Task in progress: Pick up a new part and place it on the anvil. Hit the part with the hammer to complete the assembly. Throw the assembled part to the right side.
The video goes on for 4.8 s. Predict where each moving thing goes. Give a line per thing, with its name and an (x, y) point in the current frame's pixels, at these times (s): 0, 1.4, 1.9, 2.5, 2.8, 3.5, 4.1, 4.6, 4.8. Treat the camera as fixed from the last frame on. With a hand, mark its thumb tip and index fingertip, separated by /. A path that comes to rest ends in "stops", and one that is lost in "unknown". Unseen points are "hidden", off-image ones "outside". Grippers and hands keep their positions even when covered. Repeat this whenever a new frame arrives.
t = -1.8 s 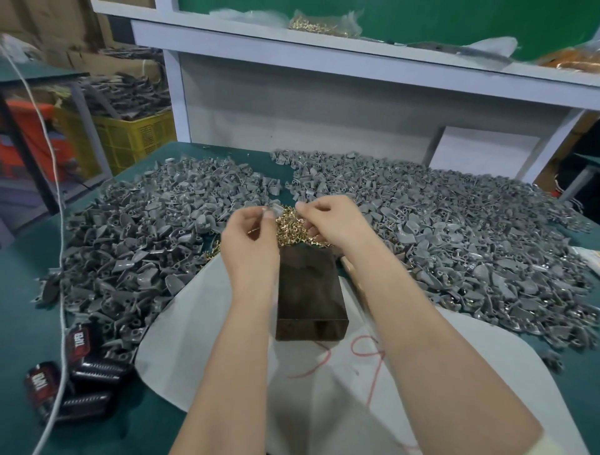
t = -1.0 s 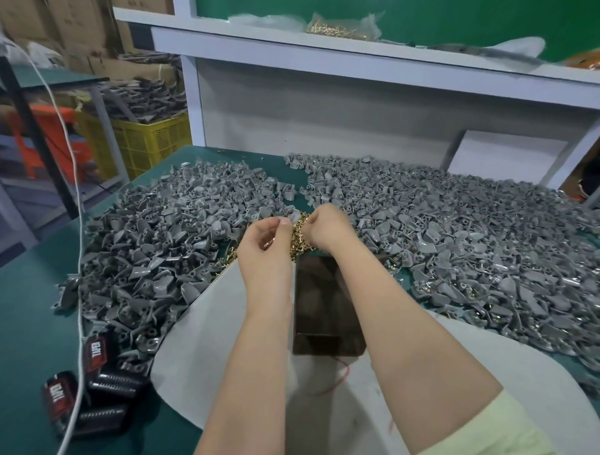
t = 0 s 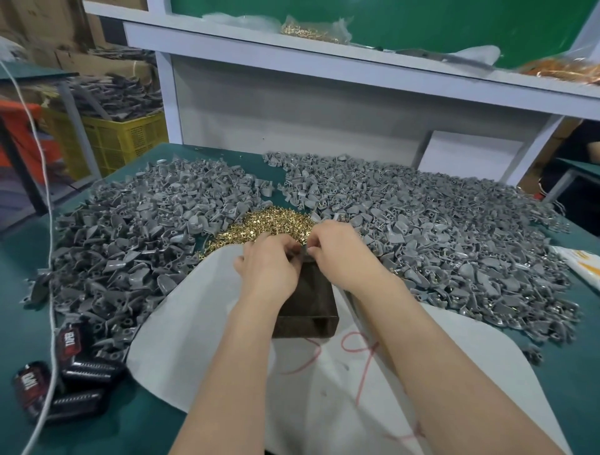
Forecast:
wooden-handled hammer: (359, 308) (359, 217) (333, 242) (356, 240) (351, 276) (354, 286) stops
small gray plastic part: hidden hidden hidden hidden hidden hidden (291, 211) (264, 213) (249, 220)
left hand: (300, 247)/(300, 246) (298, 251)/(302, 254) (297, 251)/(301, 252) (297, 248)/(300, 252) (300, 247)/(305, 247) (187, 233)/(176, 223) (286, 219)/(291, 202) (266, 217)/(258, 210) (259, 219)/(250, 212)
right hand: (309, 244)/(308, 246) (362, 233)/(355, 186) (345, 259)/(325, 218) (359, 252)/(361, 250) (340, 252)/(345, 243) (198, 244)/(197, 252) (292, 213)/(285, 211) (315, 214)/(306, 210) (290, 238)/(293, 234)

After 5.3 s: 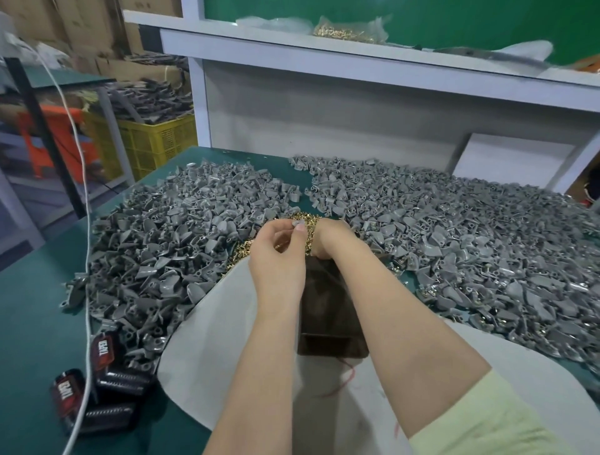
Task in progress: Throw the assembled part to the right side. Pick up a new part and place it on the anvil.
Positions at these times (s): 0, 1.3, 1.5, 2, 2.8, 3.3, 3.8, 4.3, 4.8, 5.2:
wooden-handled hammer: (391, 304) (391, 304) (391, 304) (391, 304) (391, 304) hidden hidden hidden hidden (402, 322)
small gray plastic part: (298, 224) (335, 262) (334, 265) (332, 263) (333, 262) (335, 263) (338, 264) (332, 264) (335, 265) (337, 267)
left hand: (300, 221)/(301, 224) (327, 259)/(331, 263) (325, 259)/(329, 260) (327, 261)/(330, 260) (328, 260)/(330, 261) (317, 263)/(324, 263) (328, 261)/(329, 263) (325, 258)/(327, 261) (319, 259)/(326, 262) (324, 260)/(327, 262)
right hand: (315, 249)/(317, 241) (343, 251)/(337, 247) (343, 253)/(337, 251) (339, 255)/(335, 254) (342, 255)/(337, 256) (343, 248)/(335, 243) (346, 253)/(337, 252) (339, 254)/(336, 258) (344, 254)/(339, 259) (371, 284)/(388, 293)

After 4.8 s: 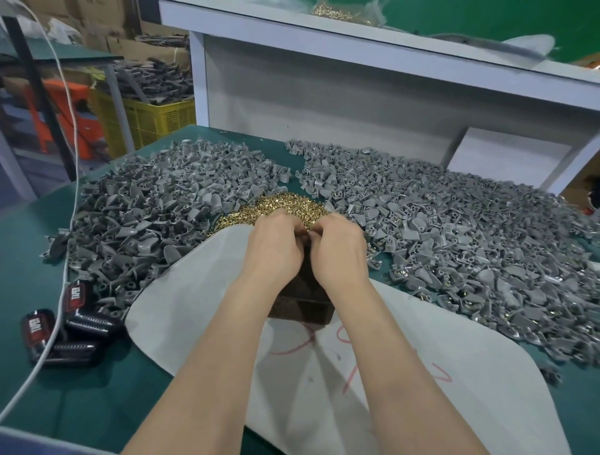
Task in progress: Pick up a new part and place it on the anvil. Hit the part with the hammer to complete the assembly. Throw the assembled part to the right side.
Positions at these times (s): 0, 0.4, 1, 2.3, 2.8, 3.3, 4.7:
wooden-handled hammer: hidden (368, 294) (369, 232) (365, 284) stops
small gray plastic part: (310, 239) (312, 241) (314, 241) (330, 233) hidden hidden hidden
left hand: (295, 231)/(302, 235) (300, 233)/(303, 236) (303, 234)/(304, 239) (317, 227)/(324, 224) (229, 180)/(223, 161) (199, 186)/(186, 168) (238, 186)/(249, 184)
right hand: (320, 228)/(315, 234) (345, 260)/(361, 270) (358, 224)/(346, 190) (337, 222)/(337, 216) (259, 201)/(256, 182) (209, 191)/(210, 199) (282, 202)/(285, 204)

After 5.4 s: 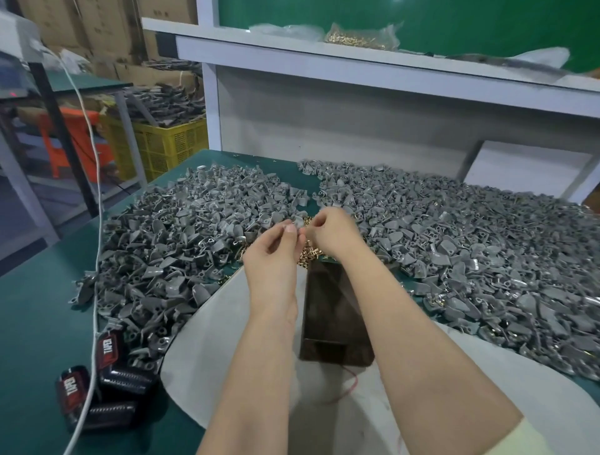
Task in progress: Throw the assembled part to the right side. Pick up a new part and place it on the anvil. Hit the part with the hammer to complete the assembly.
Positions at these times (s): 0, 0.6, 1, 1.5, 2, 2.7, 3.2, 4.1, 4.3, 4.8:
wooden-handled hammer: (404, 319) (404, 319) (400, 312) (395, 303) (391, 294) (411, 246) (419, 220) (398, 248) (384, 271) (405, 315)
small gray plastic part: (296, 225) (349, 274) (344, 273) (341, 271) (348, 273) (344, 271) (344, 270) (342, 270) (343, 268) (355, 235)
left hand: (293, 227)/(297, 220) (338, 266)/(342, 267) (339, 265)/(340, 268) (335, 267)/(338, 266) (338, 267)/(339, 271) (336, 270)/(337, 270) (335, 268)/(337, 273) (333, 266)/(333, 268) (333, 265)/(337, 268) (342, 249)/(345, 236)
right hand: (304, 228)/(308, 234) (361, 256)/(356, 253) (347, 265)/(345, 268) (347, 262)/(345, 267) (379, 288)/(390, 287) (405, 249)/(405, 257) (413, 220)/(406, 184) (388, 248)/(382, 229) (375, 259)/(380, 280) (357, 234)/(352, 236)

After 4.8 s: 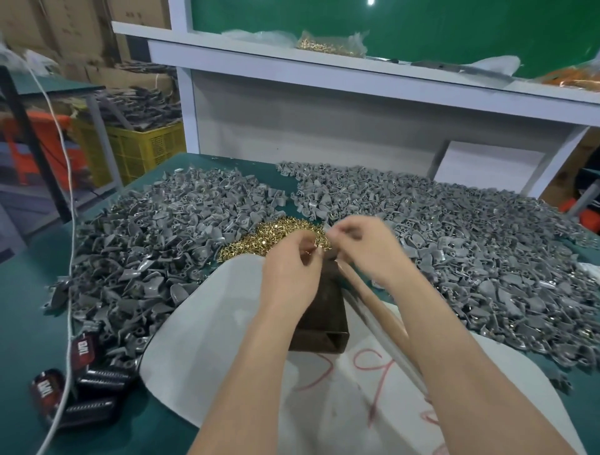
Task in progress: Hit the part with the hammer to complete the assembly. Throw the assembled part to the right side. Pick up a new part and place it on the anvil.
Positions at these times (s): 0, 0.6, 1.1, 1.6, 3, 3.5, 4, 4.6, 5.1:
small gray plastic part: hidden hidden (267, 208) (279, 217) (318, 265) (313, 263) stops
left hand: (316, 244)/(318, 232) (201, 215)/(193, 192) (264, 212)/(264, 195) (270, 218)/(272, 215) (308, 260)/(311, 257) (304, 259)/(306, 263) (307, 260)/(312, 264) (302, 261)/(307, 269) (309, 262)/(311, 270)

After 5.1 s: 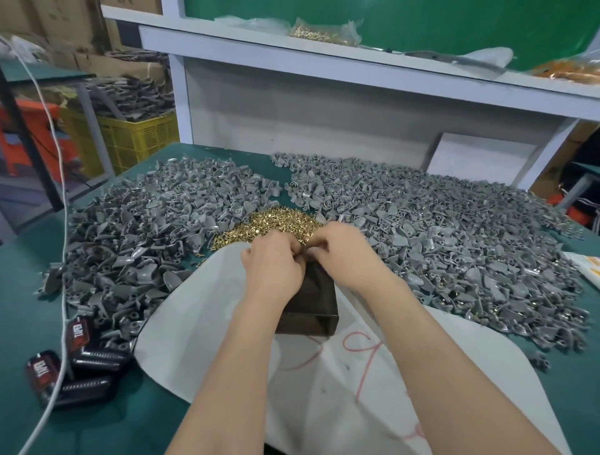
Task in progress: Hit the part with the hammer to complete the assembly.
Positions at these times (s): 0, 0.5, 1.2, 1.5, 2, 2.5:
wooden-handled hammer: hidden (355, 236) (338, 241) (341, 241) (339, 261) (371, 306)
small gray plastic part: (305, 252) (310, 253) (308, 255) (310, 257) (318, 251) hidden
left hand: (302, 249)/(303, 257) (302, 248)/(304, 251) (301, 251)/(302, 251) (302, 251)/(305, 252) (309, 247)/(312, 249) (312, 235)/(306, 224)
right hand: (313, 246)/(305, 242) (352, 248)/(363, 243) (336, 249)/(318, 218) (341, 251)/(325, 221) (336, 257)/(333, 254) (369, 202)/(385, 191)

